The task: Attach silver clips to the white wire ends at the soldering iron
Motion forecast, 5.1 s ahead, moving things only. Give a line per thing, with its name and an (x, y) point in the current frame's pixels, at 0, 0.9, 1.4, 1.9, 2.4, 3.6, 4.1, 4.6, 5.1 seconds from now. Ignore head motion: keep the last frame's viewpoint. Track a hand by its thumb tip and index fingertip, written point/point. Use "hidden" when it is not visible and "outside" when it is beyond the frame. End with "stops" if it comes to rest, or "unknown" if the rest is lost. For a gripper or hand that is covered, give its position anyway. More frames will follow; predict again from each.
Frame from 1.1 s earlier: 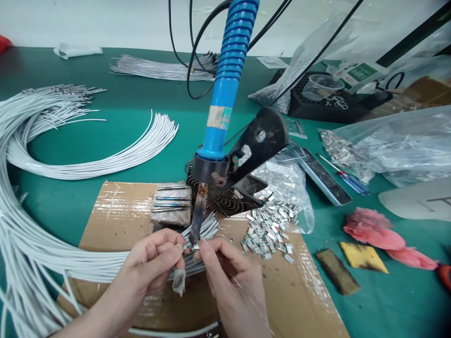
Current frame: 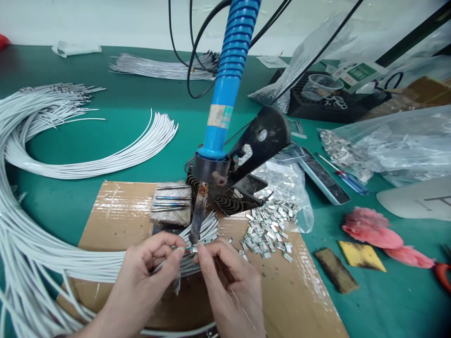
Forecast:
left hand: (192, 246)/(187, 256) (187, 250)/(188, 260) (185, 247)/(186, 257) (185, 248)/(184, 252) (181, 247)/(185, 251) (182, 246)/(186, 254) (190, 244)/(184, 269) (191, 257)/(182, 268) (188, 249)/(180, 260)
right hand: (200, 245)/(198, 273) (218, 261)/(215, 284) (210, 265)/(213, 292) (211, 265)/(211, 288) (212, 264)/(210, 286) (211, 264)/(210, 285) (218, 249)/(209, 261) (199, 246)/(203, 281) (223, 251)/(207, 250)

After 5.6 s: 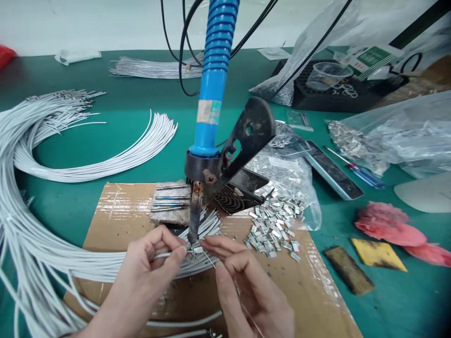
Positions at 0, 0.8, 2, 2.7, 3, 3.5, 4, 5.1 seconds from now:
right hand: (221, 262)/(218, 285) (215, 263)/(215, 285) (210, 261)/(209, 281) (212, 265)/(211, 285) stops

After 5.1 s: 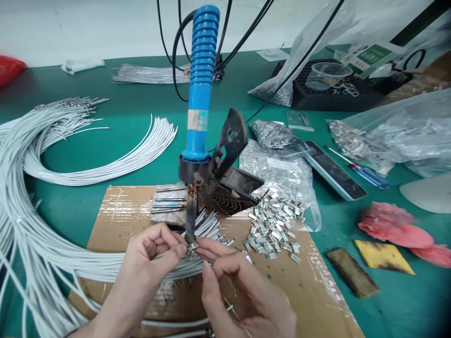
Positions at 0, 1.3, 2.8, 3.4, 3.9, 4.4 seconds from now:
white wire: (161, 255) outside hidden hidden hidden hidden
silver clip: (193, 247) (204, 324) hidden hidden hidden hidden
thin solder wire: (228, 302) outside (299, 318) (292, 311) (284, 294) hidden
left hand: (190, 243)/(177, 256) (194, 325)/(182, 337) (103, 302)/(108, 278) (114, 287)/(120, 281) (116, 284)/(130, 277) unknown
right hand: (206, 265)/(206, 284) (216, 309)/outside (324, 314)/(262, 288) (311, 303)/(258, 287) (267, 278)/(251, 269) (251, 269)/(249, 269)

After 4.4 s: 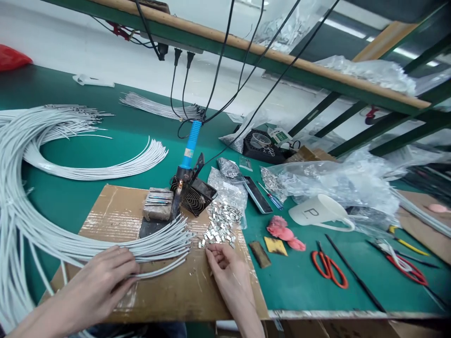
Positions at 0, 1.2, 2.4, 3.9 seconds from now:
thin solder wire: hidden hidden (200, 251) (218, 260)
brown sponge: (259, 253) (270, 257) (174, 235) (270, 261)
right hand: (207, 248)/(206, 252) (265, 252)/(274, 257) (179, 235)/(182, 229) (228, 268)/(213, 277)

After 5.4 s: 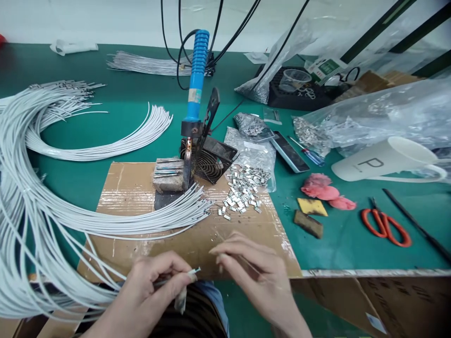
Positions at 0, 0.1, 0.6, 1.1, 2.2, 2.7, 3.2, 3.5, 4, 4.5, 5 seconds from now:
thin solder wire: (241, 257) (229, 265) (229, 263) (230, 261) (225, 262) (224, 266) (220, 265) (218, 258) (217, 264) (251, 234) (240, 253)
white wire: (163, 281) (164, 281) (197, 272) (172, 274) (173, 271) (170, 274) (172, 263) (169, 265) (171, 275) (162, 260) (163, 258)
silver clip: hidden hidden hidden (202, 259) (197, 264) (198, 267) (194, 249) (191, 252) (195, 263) (186, 250) (188, 249)
left hand: (193, 270)/(189, 291) (194, 270)/(190, 291) (191, 276)/(202, 284) (198, 259)/(194, 284) (193, 263)/(189, 282) (191, 263)/(186, 287) (190, 247)/(188, 262) (193, 245)/(182, 259) (205, 264)/(186, 269) (195, 243)/(178, 256) (195, 241)/(180, 255)
right hand: (223, 251)/(216, 258) (210, 263)/(209, 276) (228, 237)/(232, 266) (215, 245)/(211, 261) (200, 260)/(196, 269) (202, 266)/(198, 281) (198, 251)/(194, 263) (203, 250)/(195, 261) (204, 252)/(217, 276) (227, 219)/(226, 222) (210, 235)/(204, 236)

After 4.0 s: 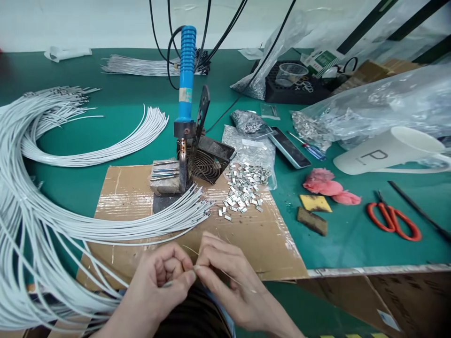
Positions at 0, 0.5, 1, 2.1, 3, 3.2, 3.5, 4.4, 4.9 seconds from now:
thin solder wire: (217, 269) (253, 235) (241, 256) (226, 260) (222, 262) (223, 264) (224, 265) (225, 265) (227, 274)
white wire: (169, 283) (159, 268) (161, 266) stops
silver clip: (194, 269) (184, 256) (186, 255) (189, 256) (189, 253) stops
left hand: (204, 270)/(185, 275) (193, 249)/(177, 262) (193, 246)/(179, 261) (195, 252)/(179, 263) (191, 249)/(177, 259) (192, 249)/(177, 260) (193, 249)/(177, 259) stops
right hand: (203, 256)/(217, 282) (227, 220)/(226, 223) (210, 238)/(204, 240) (196, 257)/(190, 259) (194, 256)/(188, 254) (193, 258)/(187, 256) (195, 256)/(188, 254) (196, 254)/(189, 255) (197, 258)/(190, 257)

